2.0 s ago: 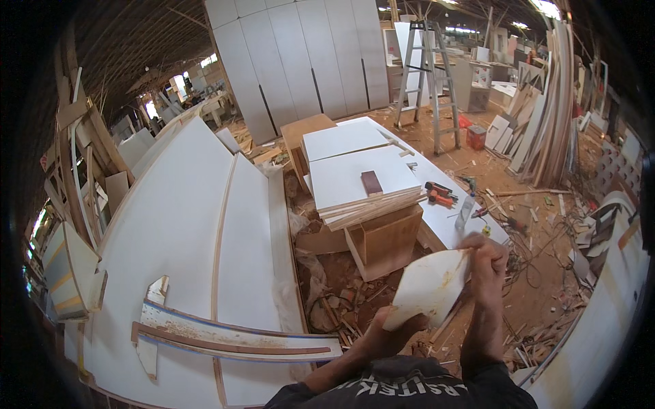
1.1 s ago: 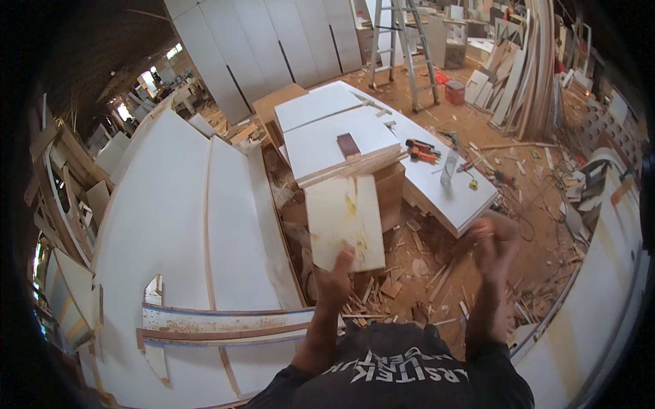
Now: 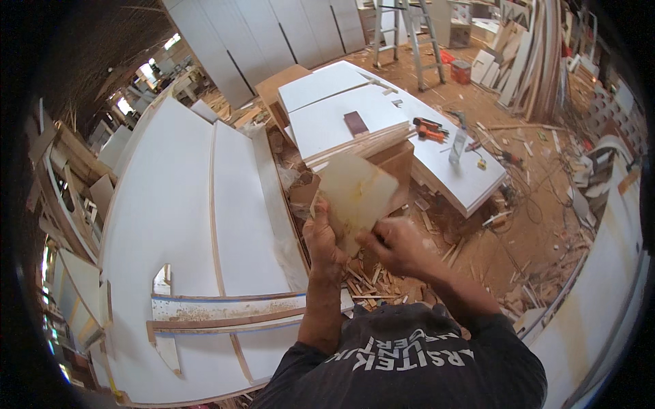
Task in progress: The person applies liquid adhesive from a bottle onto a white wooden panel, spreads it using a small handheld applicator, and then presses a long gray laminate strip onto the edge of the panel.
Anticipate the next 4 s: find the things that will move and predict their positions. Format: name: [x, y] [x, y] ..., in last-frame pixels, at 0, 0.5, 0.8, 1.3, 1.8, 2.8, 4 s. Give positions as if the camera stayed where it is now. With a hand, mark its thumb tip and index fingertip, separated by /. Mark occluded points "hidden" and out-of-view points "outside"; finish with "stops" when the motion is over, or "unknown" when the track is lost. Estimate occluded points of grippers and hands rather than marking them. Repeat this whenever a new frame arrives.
white glue-stained spreader card: [353, 196] [325, 192] [351, 200] [358, 202] [298, 192] [353, 240] [330, 204]
left hand: [323, 199]/[335, 194] [283, 199]/[298, 193] [302, 207]/[324, 207] [314, 202]/[333, 207] [265, 201]/[286, 191] [327, 212]/[325, 229] [290, 189]/[304, 203]
right hand: [366, 238]/[366, 236] [350, 248]/[352, 256] [350, 247]/[350, 250] [348, 257]/[348, 261] [366, 264]/[374, 278] [385, 247]/[385, 245] [357, 223]/[352, 205]

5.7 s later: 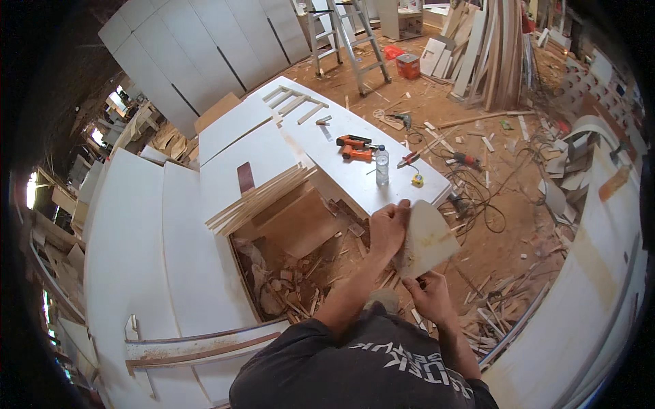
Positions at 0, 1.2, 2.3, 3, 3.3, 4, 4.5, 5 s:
white glue-stained spreader card: [426, 239] [498, 126] [613, 161] [598, 195] [610, 215] [636, 244] [627, 208] [615, 202]
plastic bottle of yellow adhesive: [614, 184] [614, 184] [614, 184] [620, 197] [633, 157] [588, 109] [592, 102] [592, 92]
left hand: [406, 201]/[403, 219] [491, 116]/[499, 128] [594, 161]/[592, 168] [610, 201]/[619, 203] [625, 166]/[630, 163] [586, 115]/[583, 107] [589, 106]/[587, 99] [590, 98]/[587, 88]
right hand: [406, 280]/[409, 281] [523, 168]/[522, 177] [608, 156]/[611, 162] [599, 189]/[599, 203] [610, 212]/[609, 219] [632, 235]/[632, 239] [622, 200]/[621, 201] [612, 191]/[612, 198]

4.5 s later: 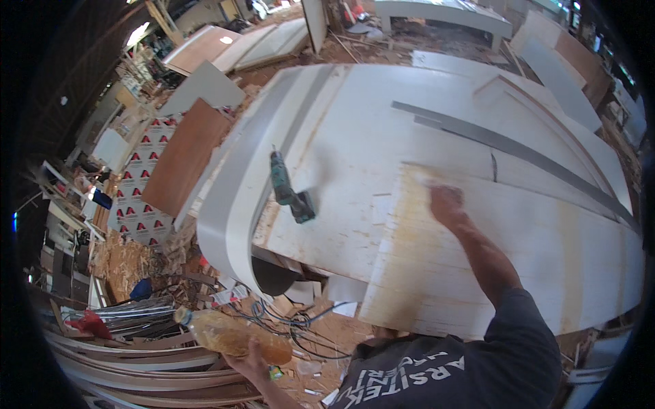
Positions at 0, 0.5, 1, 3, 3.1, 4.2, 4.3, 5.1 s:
white glue-stained spreader card: [438, 187] [424, 222] [482, 149] [446, 174] [443, 188] [406, 234] [411, 224] [410, 166]
plastic bottle of yellow adhesive: [233, 336] [209, 341] [308, 297] [396, 203] [397, 202] [327, 352] [328, 350] [330, 368]
left hand: [249, 340]/[220, 334] [227, 343]/[197, 342] [333, 322]/[293, 297] [396, 218]/[377, 195] [397, 219]/[378, 196] [348, 356]/[315, 352] [349, 356]/[317, 352] [353, 371]/[323, 370]
right hand: [426, 206]/[424, 207] [411, 237]/[408, 226] [469, 156]/[473, 157] [460, 188]/[452, 181] [459, 191]/[452, 183] [427, 230]/[416, 225] [430, 220]/[419, 215] [423, 177]/[413, 171]

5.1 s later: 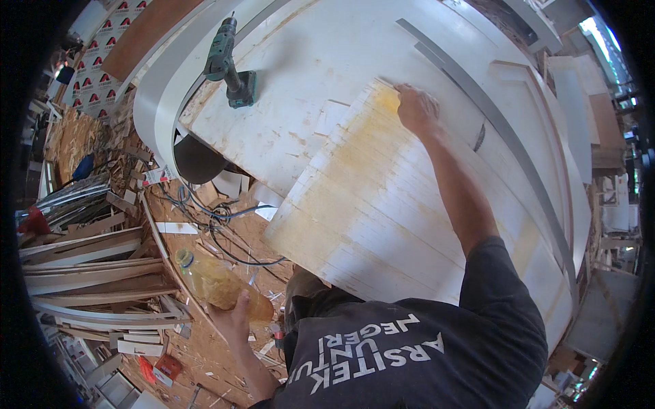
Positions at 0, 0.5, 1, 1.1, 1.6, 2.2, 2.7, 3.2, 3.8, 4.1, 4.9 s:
white glue-stained spreader card: [393, 87] [366, 138] [296, 242] [286, 254] [398, 114] [389, 92] [398, 105] [399, 95] [315, 215] [282, 255] [538, 254]
plastic bottle of yellow adhesive: [221, 286] [237, 283] [208, 298] [206, 296] [217, 290] [260, 268] [267, 254] [262, 255] [268, 245] [225, 269] [381, 286]
left hand: [245, 296]/[216, 284] [257, 294]/[234, 279] [225, 310]/[205, 293] [224, 309]/[204, 292] [236, 300]/[211, 285] [280, 281]/[258, 265] [285, 276]/[268, 250] [282, 276]/[266, 251] [278, 271]/[267, 247] [241, 285]/[229, 266] [403, 297]/[385, 274]
right hand: [402, 105]/[394, 94] [377, 153]/[372, 141] [311, 263]/[305, 247] [301, 276]/[295, 259] [412, 130]/[411, 118] [407, 105]/[399, 94] [413, 119]/[400, 105] [407, 109]/[409, 98] [329, 228]/[325, 212] [296, 279]/[290, 262] [538, 267]/[539, 259]

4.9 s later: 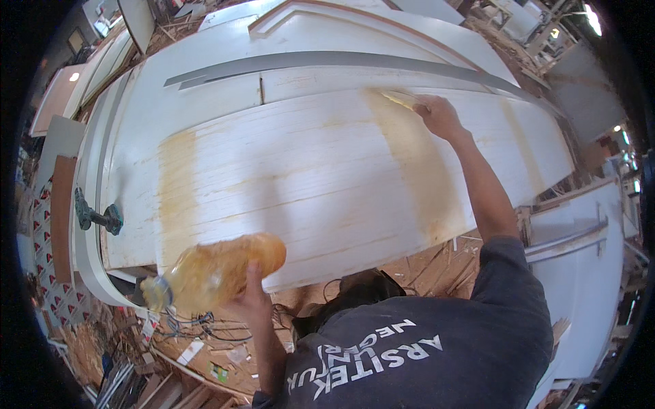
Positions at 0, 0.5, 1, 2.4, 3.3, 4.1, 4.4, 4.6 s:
white glue-stained spreader card: [400, 99] [379, 84] [403, 156] [383, 96] [420, 166] [501, 286] [518, 272] [544, 252]
plastic bottle of yellow adhesive: [215, 271] [255, 240] [257, 226] [256, 240] [260, 211] [263, 204] [459, 113] [494, 99]
left hand: [248, 266]/[216, 259] [288, 233]/[258, 228] [287, 220]/[259, 215] [282, 229]/[257, 227] [288, 207]/[243, 203] [291, 198]/[252, 189] [456, 138]/[452, 109] [494, 102]/[497, 89]
right hand: [415, 108]/[409, 102] [393, 90]/[384, 88] [425, 157]/[414, 156] [399, 98]/[389, 97] [443, 176]/[428, 166] [504, 295]/[503, 291] [519, 284]/[518, 288] [545, 261]/[544, 257]

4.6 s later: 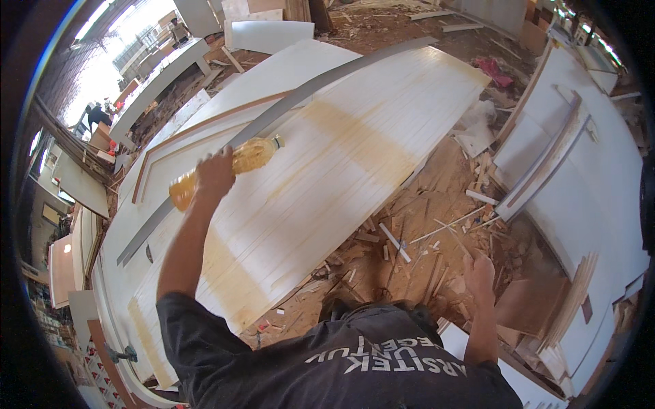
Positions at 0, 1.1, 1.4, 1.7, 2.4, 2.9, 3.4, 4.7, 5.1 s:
white glue-stained spreader card: [463, 246] [447, 91] [360, 70] [319, 89] [305, 113] [318, 130] [396, 183] [322, 126] [385, 176]
plastic bottle of yellow adhesive: [227, 169] [259, 104] [274, 118] [290, 123] [289, 210] [291, 203] [282, 182] [287, 195] [278, 179]
left hand: [229, 171]/[225, 154] [261, 103]/[261, 96] [278, 124]/[267, 116] [302, 130]/[282, 127] [305, 196]/[286, 207] [305, 188]/[291, 196] [304, 173]/[282, 192] [306, 181]/[285, 196] [303, 172]/[281, 192]
right hand: [467, 259]/[469, 250] [453, 97]/[449, 92] [373, 72]/[365, 69] [332, 90]/[324, 90] [320, 110]/[312, 110] [331, 122]/[326, 127] [410, 174]/[402, 180] [335, 119]/[327, 122] [401, 168]/[390, 172]

